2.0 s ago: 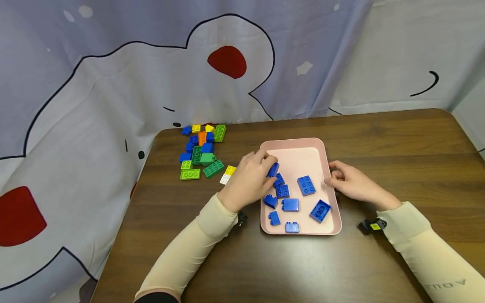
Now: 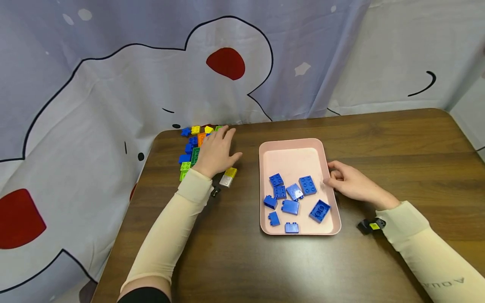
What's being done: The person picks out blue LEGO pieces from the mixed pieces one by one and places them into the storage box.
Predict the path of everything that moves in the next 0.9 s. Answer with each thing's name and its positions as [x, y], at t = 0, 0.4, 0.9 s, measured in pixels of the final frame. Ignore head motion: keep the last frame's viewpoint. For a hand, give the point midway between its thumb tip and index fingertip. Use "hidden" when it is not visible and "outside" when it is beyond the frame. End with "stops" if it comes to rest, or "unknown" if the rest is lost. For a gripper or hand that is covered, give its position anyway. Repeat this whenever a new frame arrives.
left hand: [236, 142] [221, 138] [211, 139]

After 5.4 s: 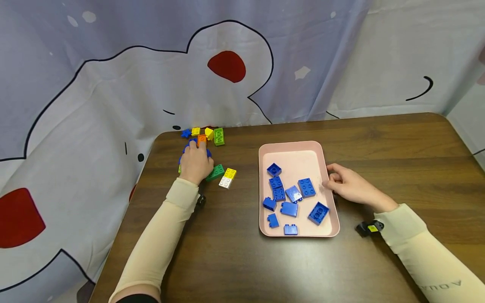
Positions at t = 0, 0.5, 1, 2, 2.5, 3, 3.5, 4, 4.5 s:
tall blue LEGO brick: [208, 153] [214, 153] [242, 152] [290, 167] [285, 179] stops
left hand: [206, 151] [211, 150] [239, 150] [286, 164] [289, 168] [239, 155] [201, 147] [187, 148] [187, 150]

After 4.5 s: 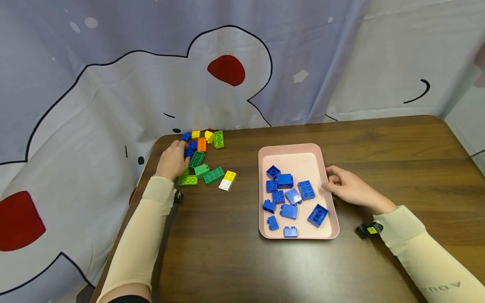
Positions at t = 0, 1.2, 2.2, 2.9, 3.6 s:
small blue LEGO brick: [188, 153] [238, 159] [269, 199] stops
left hand: [187, 152] [237, 160] [267, 185] [219, 151] [196, 141]

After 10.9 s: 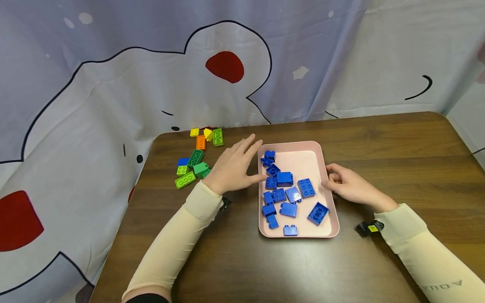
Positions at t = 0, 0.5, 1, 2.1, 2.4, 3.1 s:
blue LEGO brick: [183, 162] [183, 162] [183, 162] [187, 160] [188, 160] [218, 152]
left hand: [261, 159] [232, 157] [195, 153] [189, 160] [188, 158] [216, 151]

